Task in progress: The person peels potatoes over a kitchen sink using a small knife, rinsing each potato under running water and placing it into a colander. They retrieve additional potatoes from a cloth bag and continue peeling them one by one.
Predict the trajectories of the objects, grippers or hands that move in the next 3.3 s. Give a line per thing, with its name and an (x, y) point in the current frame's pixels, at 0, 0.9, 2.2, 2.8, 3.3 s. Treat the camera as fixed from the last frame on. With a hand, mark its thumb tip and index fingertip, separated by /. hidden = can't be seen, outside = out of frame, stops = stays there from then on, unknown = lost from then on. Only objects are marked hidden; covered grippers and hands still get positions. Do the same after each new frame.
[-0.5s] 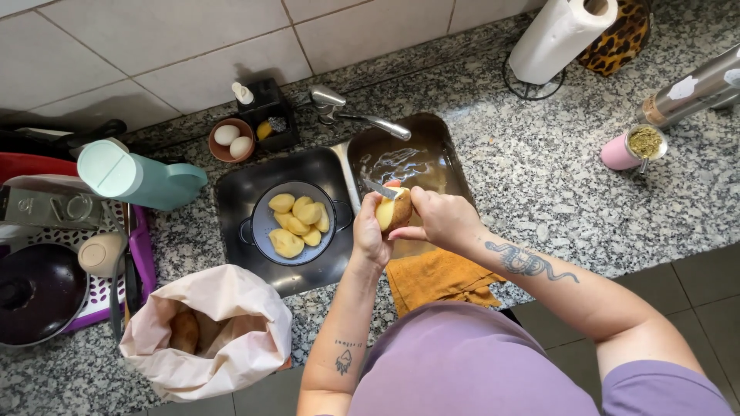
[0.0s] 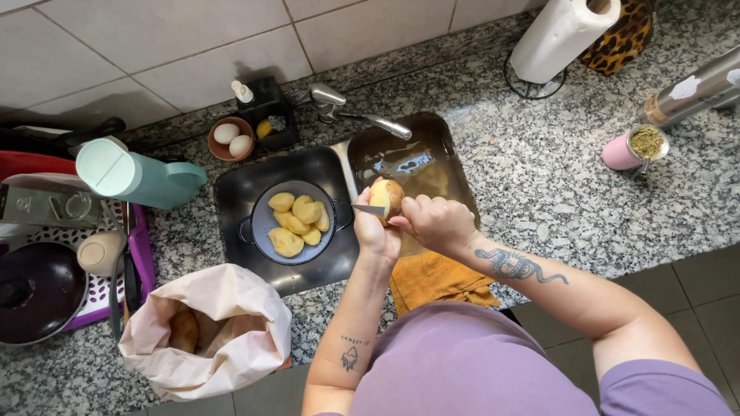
small paring knife: (379, 210) (404, 202) (382, 208) (397, 190) (389, 191)
right hand: (395, 221)/(414, 212) (407, 198)/(418, 230) (390, 228)/(414, 214) (387, 232)/(411, 209) (389, 234)/(420, 206)

